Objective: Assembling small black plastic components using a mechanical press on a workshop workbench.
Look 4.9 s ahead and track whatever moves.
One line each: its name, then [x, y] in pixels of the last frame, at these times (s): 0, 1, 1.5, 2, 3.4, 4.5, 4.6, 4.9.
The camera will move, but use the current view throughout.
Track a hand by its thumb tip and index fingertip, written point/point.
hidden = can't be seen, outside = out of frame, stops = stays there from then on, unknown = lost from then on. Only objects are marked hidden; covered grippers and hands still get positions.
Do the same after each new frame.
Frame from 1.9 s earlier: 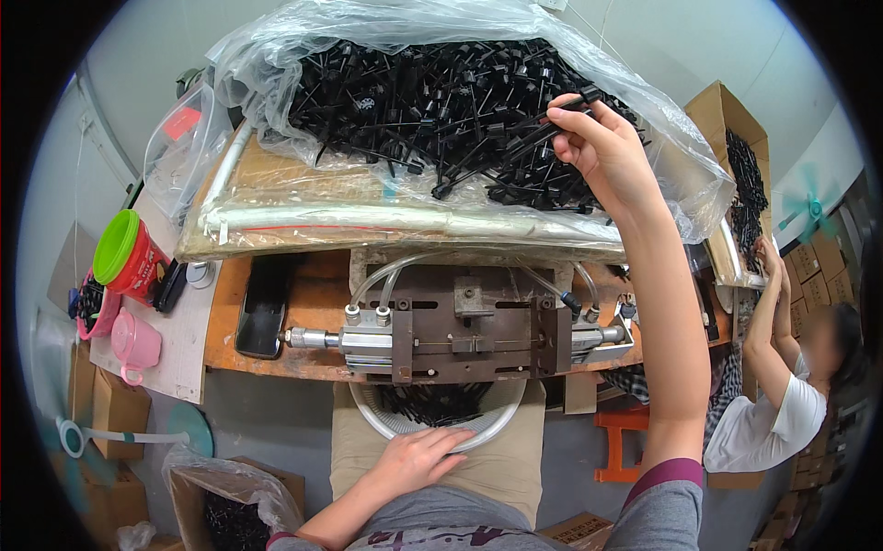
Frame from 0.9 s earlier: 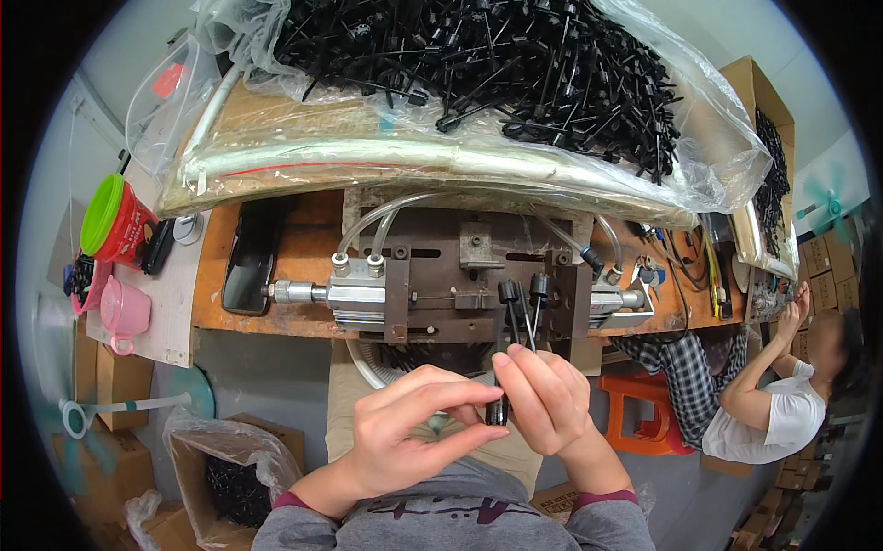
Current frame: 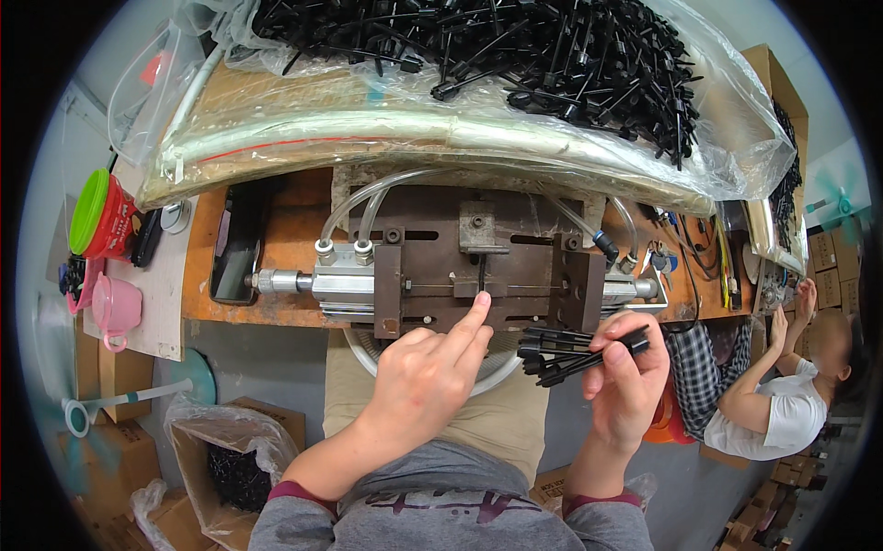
first bunch of black plastic wands: [579, 353] [512, 373] [468, 370] [434, 379] [435, 371] [444, 381] [444, 384] [438, 376]
left hand: [473, 355]/[480, 335] [503, 409]/[505, 365] [475, 358]/[497, 367] [441, 379]/[455, 388] [440, 360]/[457, 380] [407, 355]/[464, 392] [411, 354]/[465, 392] [453, 372]/[463, 373]
right hand: [605, 346]/[610, 330] [546, 355]/[548, 330] [474, 417]/[479, 401] [497, 385]/[518, 353] [487, 389]/[499, 364] [453, 429]/[452, 405] [456, 426]/[458, 402] [484, 367]/[489, 346]

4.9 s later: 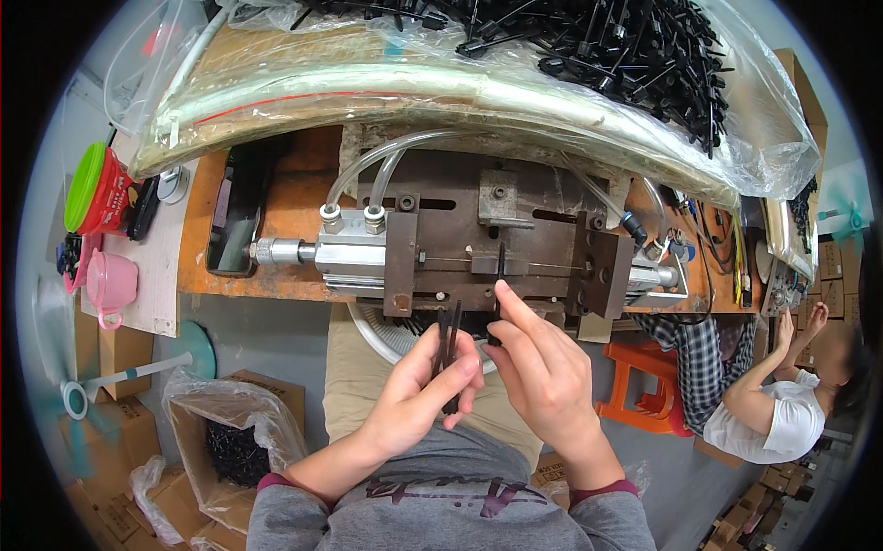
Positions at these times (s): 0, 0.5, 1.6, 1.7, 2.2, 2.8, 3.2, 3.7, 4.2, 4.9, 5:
first bunch of black plastic wands: [448, 358] [444, 360] [422, 364] [420, 365] [439, 367] hidden hidden hidden hidden hidden hidden
black plastic wand with cap: hidden hidden hidden hidden [457, 358] [502, 272] [500, 271] hidden hidden hidden hidden
black plastic wand with cap: hidden hidden hidden hidden hidden [449, 336] [430, 351] [466, 316] [497, 272] stops
left hand: [465, 354]/[475, 355] [450, 353]/[475, 356] [427, 353]/[467, 353] [400, 340]/[465, 353] [387, 324]/[484, 329] [459, 392]/[456, 294] [446, 390]/[442, 316] [473, 370]/[471, 337] [490, 335]/[493, 314] stops
right hand: [497, 349]/[504, 328] [495, 337]/[503, 315] [508, 346]/[505, 321] [500, 342]/[503, 323] [444, 412]/[442, 386] [505, 339]/[500, 318] [503, 345]/[501, 314] [633, 60]/[623, 47] [600, 66]/[586, 47] [569, 71]/[546, 48] [566, 70]/[541, 47]

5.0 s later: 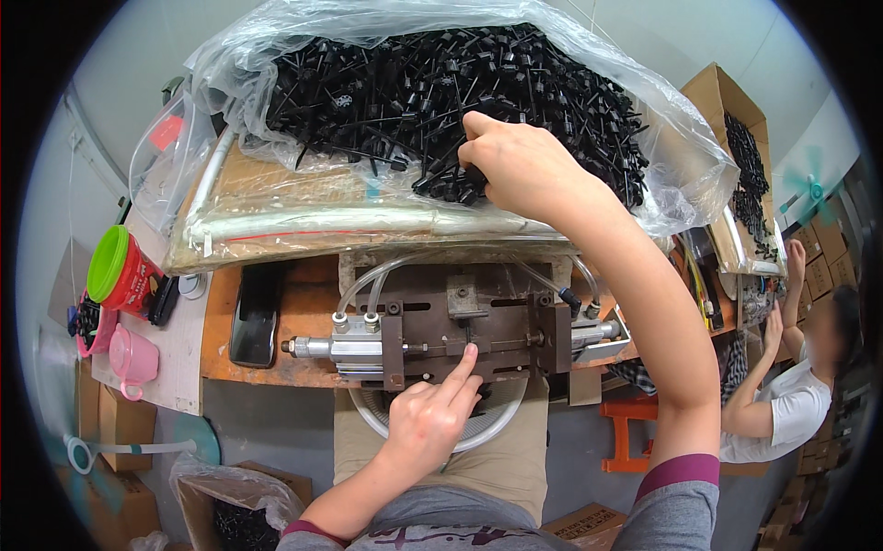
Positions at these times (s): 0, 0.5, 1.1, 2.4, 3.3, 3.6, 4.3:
second bunch of black plastic wands: [466, 165] [456, 169] [448, 181] [566, 186] [550, 387] [567, 391] [523, 410]
black plastic wand with cap: [469, 349] [468, 363] [480, 441] hidden hidden hidden hidden
left hand: [473, 400]/[472, 384] [475, 418]/[471, 400] [477, 472]/[477, 457] [492, 446]/[491, 422] [471, 418]/[471, 392] [471, 403]/[471, 382] [499, 450]/[500, 416]
right hand: [501, 182]/[480, 166] [488, 173]/[466, 157] [479, 193]/[444, 166] [536, 202]/[540, 172] [524, 391]/[545, 386] [548, 398]/[574, 391] [513, 418]/[511, 401]

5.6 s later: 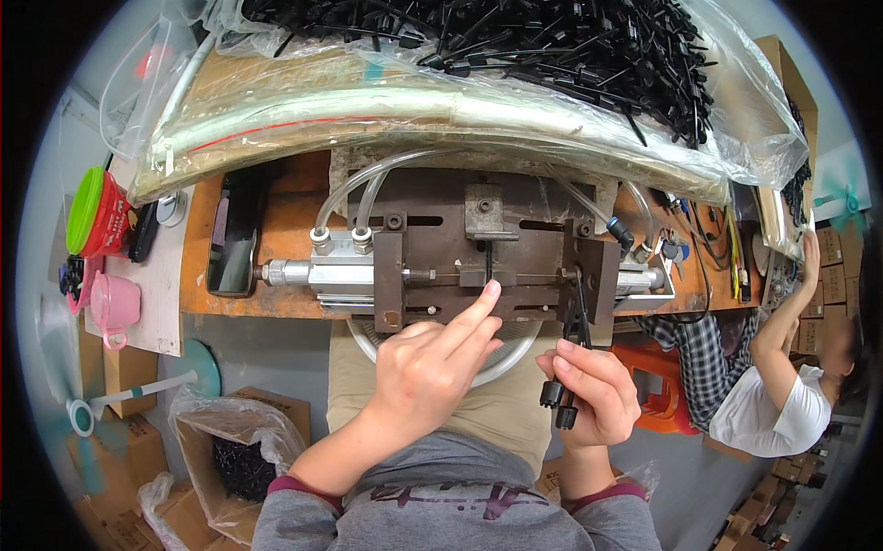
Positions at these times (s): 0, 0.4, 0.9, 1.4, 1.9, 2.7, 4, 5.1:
second bunch of black plastic wands: [568, 365] [546, 364] [582, 365] [570, 355] hidden hidden hidden hidden
black plastic wand with cap: [490, 281] [488, 308] hidden hidden hidden hidden hidden hidden
black plastic wand with cap: hidden [526, 368] [489, 286] [491, 282] hidden hidden hidden hidden
black plastic wand with cap: hidden hidden hidden [556, 369] [478, 302] [490, 281] hidden hidden
black plastic wand with cap: hidden hidden hidden [597, 332] [627, 319] [560, 336] hidden hidden
left hand: [488, 348]/[486, 325] [515, 409]/[524, 370] [484, 352]/[486, 332] [495, 356]/[494, 331] [474, 377]/[481, 349] [481, 345]/[486, 326] [458, 383]/[452, 383] unknown
right hand: [537, 365]/[558, 355] [520, 377]/[526, 358] [547, 361]/[570, 361] [540, 361]/[553, 354] [543, 375]/[574, 342] [526, 368]/[547, 355] [480, 379]/[485, 364] [433, 412]/[433, 396]

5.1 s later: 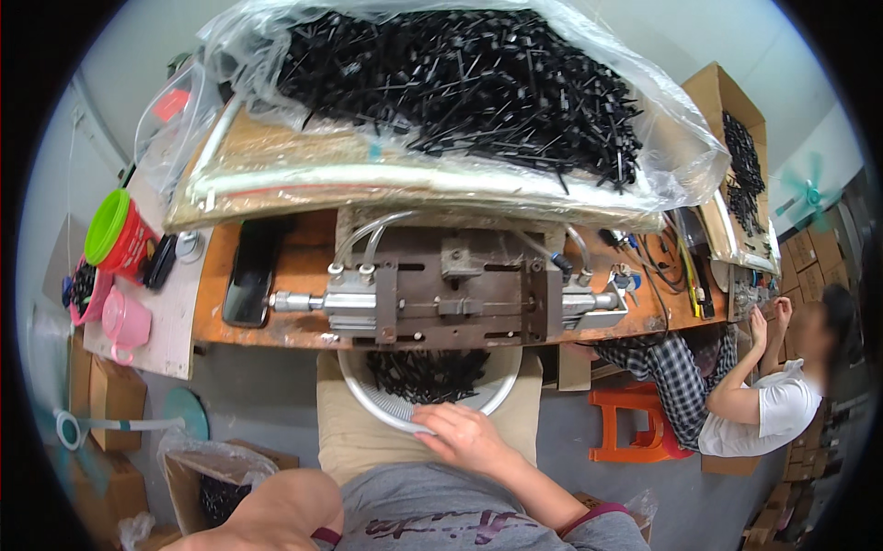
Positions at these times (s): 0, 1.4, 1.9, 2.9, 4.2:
third bunch of black plastic wands: hidden [460, 148] [572, 91] [581, 324] [549, 357]
right hand: [420, 436]/[420, 421] [475, 151]/[466, 137] [548, 75]/[542, 78] [560, 314]/[557, 296] [529, 350]/[542, 329]

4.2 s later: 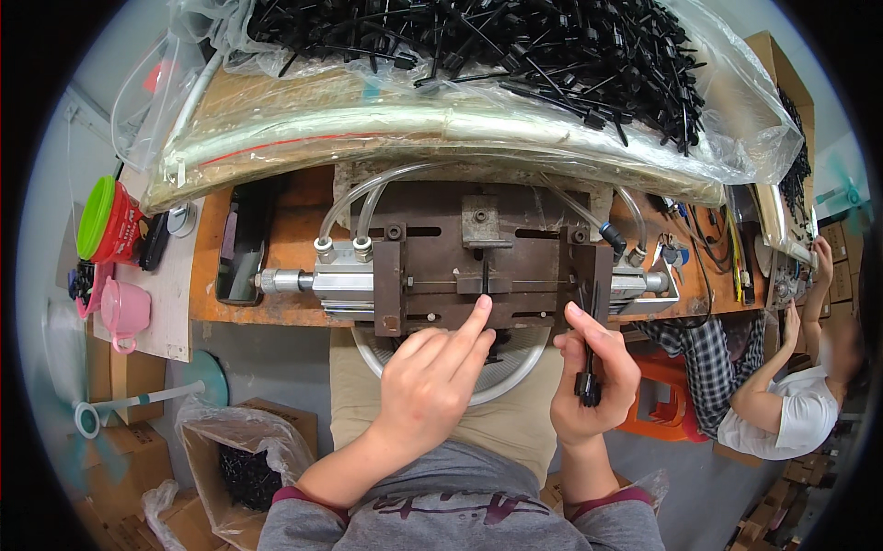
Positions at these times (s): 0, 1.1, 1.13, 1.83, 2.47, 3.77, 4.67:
black plastic wand with cap: hidden [486, 297] [486, 296] [483, 324] hidden hidden hidden
black plastic wand with cap: hidden [580, 378] [577, 377] [515, 313] [499, 298] hidden hidden
left hand: [476, 359]/[485, 334] [484, 365]/[492, 338] [483, 362]/[491, 335] [470, 391]/[476, 365] outside outside [471, 503]/[483, 486]
right hand: [566, 341]/[585, 324] [537, 374]/[575, 331] [533, 382]/[581, 333] [503, 363]/[514, 342] [502, 344]/[507, 330] [583, 249]/[596, 218] [572, 77]/[574, 56]

